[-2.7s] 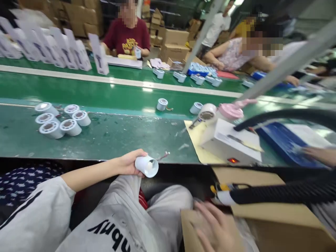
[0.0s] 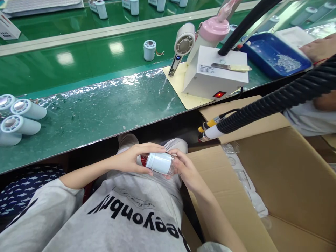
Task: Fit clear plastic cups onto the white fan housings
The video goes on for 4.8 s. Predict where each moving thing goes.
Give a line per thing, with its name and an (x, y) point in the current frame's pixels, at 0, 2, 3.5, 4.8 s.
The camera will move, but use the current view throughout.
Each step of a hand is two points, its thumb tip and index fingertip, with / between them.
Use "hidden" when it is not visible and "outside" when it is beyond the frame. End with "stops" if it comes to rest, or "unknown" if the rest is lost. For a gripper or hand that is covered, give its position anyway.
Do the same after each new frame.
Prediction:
white fan housing with wires: (159, 163) hidden (128, 50) (128, 50)
clear plastic cup: (167, 165) hidden (129, 54) (129, 54)
white fan housing with wires: hidden hidden (127, 134) (156, 154)
right hand: (172, 158)/(167, 155) (251, 144)/(240, 145) unknown

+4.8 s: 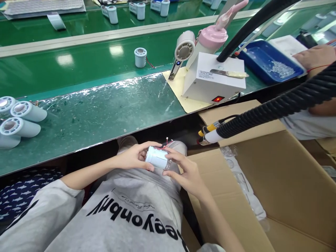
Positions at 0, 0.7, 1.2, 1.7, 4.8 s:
white fan housing with wires: (156, 157) (158, 163) (158, 166) (159, 168) (139, 55)
clear plastic cup: (170, 162) (169, 166) (167, 168) (167, 170) (139, 58)
left hand: (155, 172)/(162, 147) (154, 179)/(168, 152) (153, 181)/(168, 154) (154, 182)/(169, 160) unknown
right hand: (161, 172)/(162, 157) (167, 170)/(165, 155) (172, 158)/(164, 159) (168, 150)/(153, 165) (167, 160)/(161, 145)

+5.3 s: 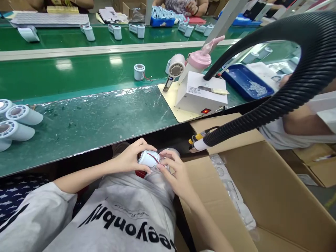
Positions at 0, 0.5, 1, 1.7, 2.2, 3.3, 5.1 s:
white fan housing with wires: (149, 159) (151, 162) (152, 167) (152, 170) (153, 172) (156, 171) (121, 75)
clear plastic cup: (165, 165) (164, 167) (165, 170) (161, 172) (160, 174) (161, 172) (122, 78)
left hand: (155, 174)/(155, 154) (152, 173)/(156, 152) (149, 183)/(161, 155) (148, 186)/(162, 159) (147, 188)/(163, 161) (149, 188)/(162, 157) (117, 85)/(115, 72)
right hand: (157, 165)/(158, 170) (156, 173)/(156, 162) (158, 177)/(159, 162) (164, 168)/(160, 162) (165, 161)/(159, 168) (161, 183)/(159, 160) unknown

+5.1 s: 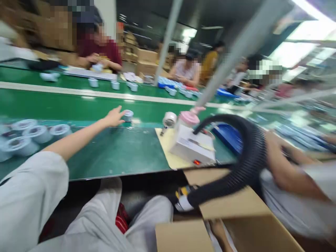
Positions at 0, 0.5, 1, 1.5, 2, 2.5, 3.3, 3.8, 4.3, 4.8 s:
white fan housing with wires: (128, 115) (135, 117) stops
clear plastic cup: (128, 118) (135, 119) stops
white fan housing with wires: (60, 131) (60, 134) (108, 173) (121, 209) (129, 209) (132, 209) (130, 216) (129, 220) (130, 220) (131, 219)
clear plastic cup: hidden hidden (160, 227) (144, 204) (145, 216) (143, 219) (140, 224) (136, 226) (137, 227) (137, 223)
left hand: (123, 122)/(124, 113) (73, 132)/(60, 131) (117, 161)/(118, 173) (133, 201)/(133, 206) (128, 231)/(139, 205) (127, 226)/(142, 197) (119, 239)/(143, 204) (117, 244)/(143, 208) (116, 244)/(142, 205) (124, 238)/(141, 206)

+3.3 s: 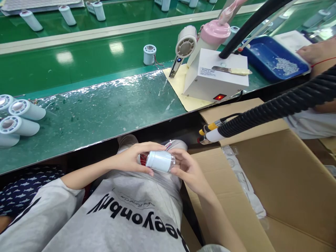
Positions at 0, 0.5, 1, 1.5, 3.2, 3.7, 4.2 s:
white fan housing with wires: (159, 161) (159, 164) (160, 164) (161, 162) (119, 55) stops
clear plastic cup: (170, 164) (167, 166) (167, 166) (166, 164) (120, 59) stops
white fan housing with wires: (27, 110) (27, 110) (27, 110) (27, 110) (27, 110) (25, 117) (132, 140)
left hand: (154, 177)/(169, 149) (153, 181)/(170, 152) (152, 181)/(168, 150) (158, 176)/(166, 152) (97, 76)/(85, 58) (44, 105)/(20, 108) (135, 122)/(140, 137)
right hand: (168, 169)/(167, 154) (172, 157)/(165, 160) (173, 152)/(158, 160) (179, 161)/(157, 162) unknown

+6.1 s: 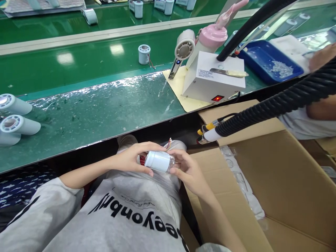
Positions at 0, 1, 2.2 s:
white fan housing with wires: (158, 161) (158, 165) (191, 147)
clear plastic cup: (170, 163) (166, 167) (197, 152)
left hand: (157, 178)/(168, 153) (153, 181)/(168, 157) (192, 155)/(196, 140)
right hand: (167, 168)/(166, 154) (171, 150)/(162, 160) (190, 158)/(197, 148)

